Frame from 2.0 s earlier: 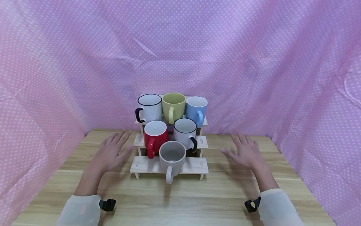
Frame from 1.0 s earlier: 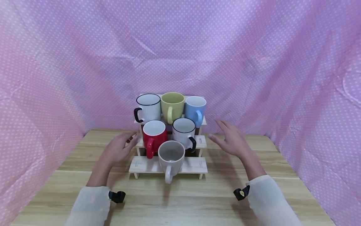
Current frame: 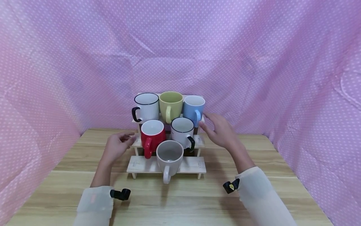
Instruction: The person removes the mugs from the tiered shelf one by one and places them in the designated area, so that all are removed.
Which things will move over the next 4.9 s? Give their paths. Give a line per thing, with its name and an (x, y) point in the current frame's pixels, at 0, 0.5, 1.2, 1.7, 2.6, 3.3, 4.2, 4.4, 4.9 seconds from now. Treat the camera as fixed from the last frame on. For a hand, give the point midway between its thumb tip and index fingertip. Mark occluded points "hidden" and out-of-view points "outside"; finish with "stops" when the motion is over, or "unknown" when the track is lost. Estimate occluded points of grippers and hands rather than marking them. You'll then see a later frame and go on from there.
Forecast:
light blue mug: (193, 109) (193, 109) (194, 108) (194, 109) (206, 111) (228, 108) (248, 124) (248, 128) (248, 134)
right hand: (200, 118) (197, 116) (194, 115) (197, 115) (212, 117) (233, 115) (253, 131) (254, 135) (253, 142)

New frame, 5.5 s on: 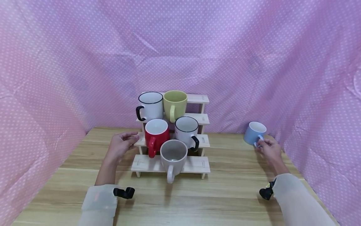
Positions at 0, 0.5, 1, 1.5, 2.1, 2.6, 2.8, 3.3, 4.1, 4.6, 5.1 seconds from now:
right hand: (259, 142) (260, 141) (259, 141) (266, 132) (258, 118) (241, 109) (232, 108) (210, 108) (177, 117) (170, 117) (167, 117)

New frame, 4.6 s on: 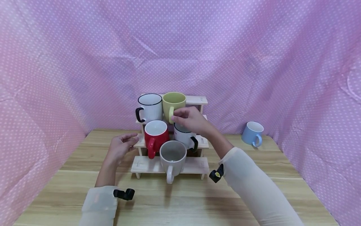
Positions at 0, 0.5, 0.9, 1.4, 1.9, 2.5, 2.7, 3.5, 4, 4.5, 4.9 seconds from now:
yellow-green mug: (174, 105) (174, 105) (174, 105) (174, 106) (174, 106) (174, 103) (174, 101) (196, 95) (209, 94) (223, 98) (229, 106)
right hand: (169, 117) (166, 118) (166, 116) (166, 112) (168, 113) (176, 109) (178, 107) (200, 101) (214, 101) (227, 105) (233, 112)

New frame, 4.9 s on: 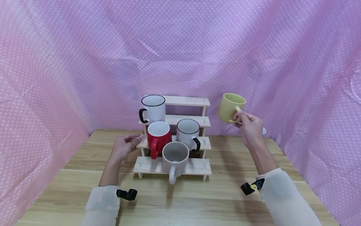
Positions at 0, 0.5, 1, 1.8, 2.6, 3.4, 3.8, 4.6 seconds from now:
yellow-green mug: (232, 108) (234, 120) (235, 130) (238, 134) (235, 131) (235, 132) (230, 130) (230, 130)
right hand: (235, 113) (238, 126) (241, 135) (242, 139) (243, 139) (243, 140) (247, 133) (219, 112)

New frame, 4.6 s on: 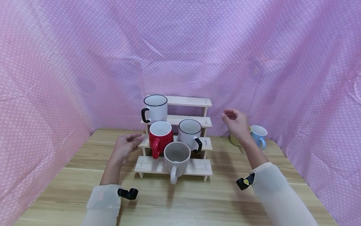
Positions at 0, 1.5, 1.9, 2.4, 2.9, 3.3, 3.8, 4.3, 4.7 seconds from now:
white ribbed mug with black rim and handle: (156, 109) (156, 109) (156, 109) (156, 109) (155, 103) (155, 102) (155, 101) (155, 102) (151, 103)
right hand: (222, 113) (155, 112) (145, 113) (140, 115) (139, 115) (140, 114) (142, 111) (142, 107) (144, 108)

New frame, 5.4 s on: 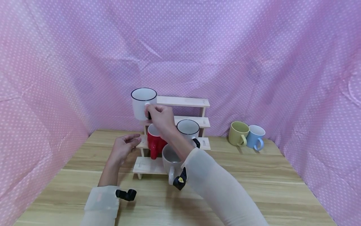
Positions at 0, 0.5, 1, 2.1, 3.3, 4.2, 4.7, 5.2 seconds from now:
white ribbed mug with black rim and handle: (144, 103) (156, 97) (181, 93) (226, 98) (223, 126) (220, 133) stops
right hand: (143, 109) (157, 102) (182, 98) (226, 104) (224, 131) (222, 139) stops

